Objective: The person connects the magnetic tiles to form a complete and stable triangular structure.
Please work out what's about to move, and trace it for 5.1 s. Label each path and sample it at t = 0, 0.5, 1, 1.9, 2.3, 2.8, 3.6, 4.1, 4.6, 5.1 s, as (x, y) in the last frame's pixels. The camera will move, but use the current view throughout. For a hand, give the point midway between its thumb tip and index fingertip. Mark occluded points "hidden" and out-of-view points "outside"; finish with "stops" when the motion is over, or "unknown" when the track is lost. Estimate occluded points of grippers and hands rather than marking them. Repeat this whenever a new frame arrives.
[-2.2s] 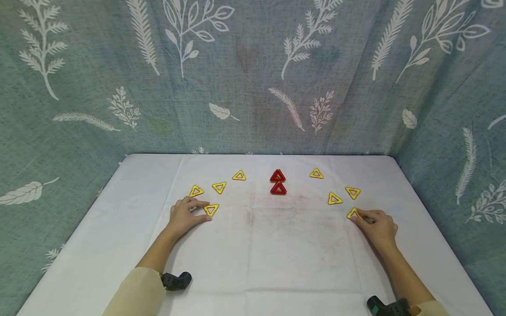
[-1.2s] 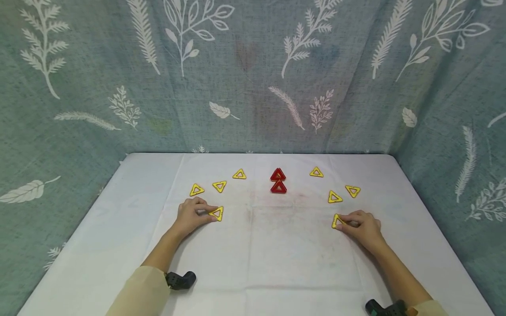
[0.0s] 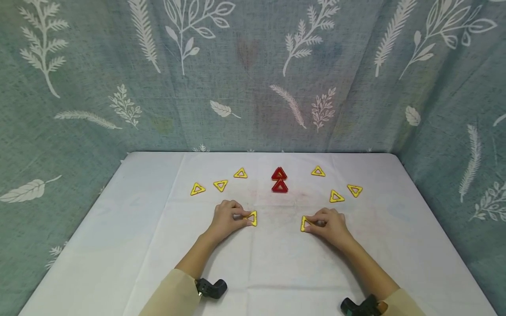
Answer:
yellow and red triangular magnetic tile: (252, 218) (266, 223) (276, 227) stops
yellow and red triangular magnetic tile: (306, 224) (296, 225) (290, 227) (286, 227) (286, 228) stops
yellow and red triangular magnetic tile: (336, 197) (336, 197) (336, 197) (336, 197) (336, 197) (336, 197) (336, 197) (332, 199) (323, 205) (311, 215)
left hand: (242, 218) (255, 223) (265, 226) (265, 226) (265, 227) (266, 226) (270, 228) stops
right hand: (296, 223) (285, 224) (279, 226) (275, 227) (288, 224) (312, 215) (323, 197) (320, 199) (311, 206) (299, 217)

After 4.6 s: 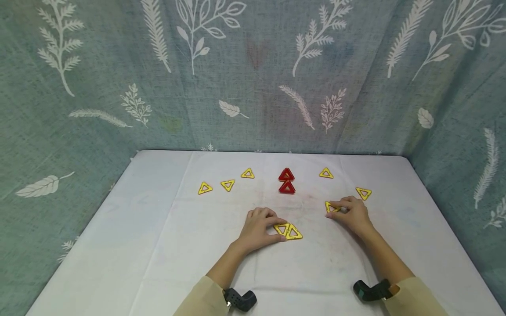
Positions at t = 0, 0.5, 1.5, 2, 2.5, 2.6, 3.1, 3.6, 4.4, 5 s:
yellow and red triangular magnetic tile: (331, 207) (318, 217) (302, 228) (300, 226) (300, 225) (300, 225) (299, 224) (299, 224) (295, 220) (294, 218)
yellow and red triangular magnetic tile: (364, 193) (364, 193) (364, 193) (364, 193) (364, 193) (364, 193) (363, 193) (364, 193) (354, 204) (345, 214)
right hand: (319, 208) (306, 218) (289, 229) (297, 220) (322, 209) (328, 207) (353, 195) (356, 193) (346, 200) (335, 210)

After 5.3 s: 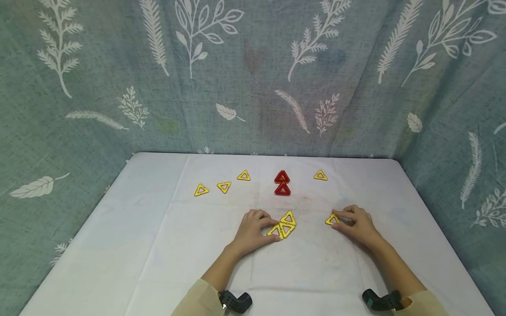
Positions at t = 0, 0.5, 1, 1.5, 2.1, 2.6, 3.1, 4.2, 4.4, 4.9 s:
yellow and red triangular magnetic tile: (276, 232) (276, 232) (276, 231) (275, 232) (276, 232) (276, 232) (279, 236) (279, 246) stops
yellow and red triangular magnetic tile: (333, 220) (320, 225) (311, 231) (302, 234) (296, 236) stops
right hand: (323, 217) (310, 224) (300, 228) (291, 232) (285, 233) (285, 233) (286, 235) (292, 241) stops

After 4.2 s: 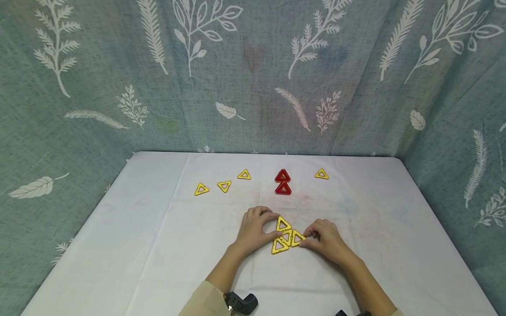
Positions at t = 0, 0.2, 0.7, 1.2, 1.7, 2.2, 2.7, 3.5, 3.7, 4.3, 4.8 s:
yellow and red triangular magnetic tile: (279, 246) (279, 246) (277, 246) (277, 246) (277, 246) (277, 247) (282, 250) (282, 252) (283, 250) (286, 239) (293, 234)
yellow and red triangular magnetic tile: (282, 225) (282, 225) (285, 226) (284, 228) (284, 229) (283, 233) (283, 233) (279, 235) (280, 234) (276, 230) (279, 235)
yellow and red triangular magnetic tile: (297, 239) (297, 239) (295, 239) (294, 237) (292, 236) (289, 235) (289, 234) (286, 236) (286, 235) (282, 226) (281, 228)
right hand: (292, 240) (293, 239) (290, 239) (285, 237) (282, 235) (278, 234) (279, 234) (273, 247) (274, 246) (282, 239) (288, 235)

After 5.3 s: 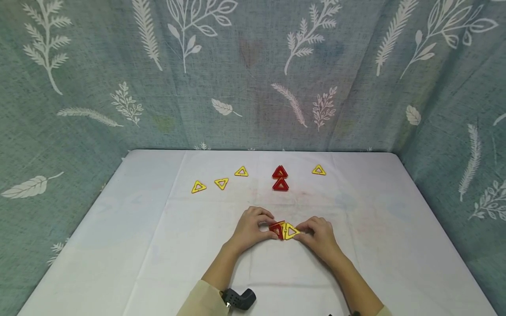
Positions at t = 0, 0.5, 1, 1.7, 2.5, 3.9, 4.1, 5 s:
yellow and red triangular magnetic tile: (291, 231) (291, 231) (291, 230) (288, 231) (286, 230) (281, 206) (281, 203) (281, 197)
yellow and red triangular magnetic tile: (281, 232) (281, 232) (281, 232) (283, 235) (282, 232) (279, 209) (279, 206) (279, 201)
yellow and red triangular magnetic tile: (277, 232) (278, 231) (278, 231) (281, 233) (281, 230) (279, 207) (279, 204) (279, 199)
yellow and red triangular magnetic tile: (279, 225) (279, 225) (279, 225) (283, 228) (281, 225) (277, 205) (277, 203) (277, 197)
left hand: (267, 229) (267, 229) (268, 230) (270, 232) (271, 229) (265, 210) (265, 207) (264, 201)
right hand: (286, 233) (285, 233) (283, 230) (280, 233) (279, 231) (275, 210) (275, 206) (277, 198)

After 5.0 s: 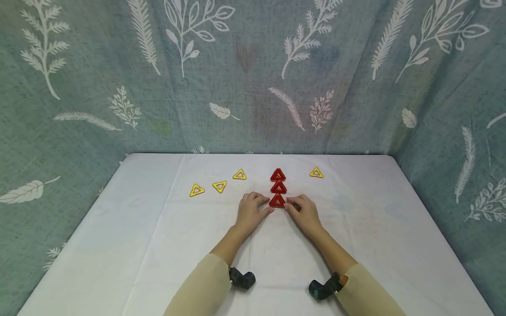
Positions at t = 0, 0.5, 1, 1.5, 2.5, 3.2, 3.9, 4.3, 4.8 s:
yellow triangular magnetic tile: (196, 190) (196, 190) (196, 190) (196, 190) (199, 192) (201, 195) (203, 200) (204, 203) (205, 207)
yellow triangular magnetic tile: (316, 173) (316, 173) (316, 173) (316, 173) (315, 173) (314, 174) (315, 183) (315, 192) (313, 202)
left hand: (262, 204) (242, 207) (219, 198) (196, 193) (193, 190) (194, 193) (197, 198) (197, 201) (200, 204)
right hand: (276, 201) (290, 196) (298, 189) (306, 182) (305, 175) (303, 173) (305, 184) (303, 192) (301, 202)

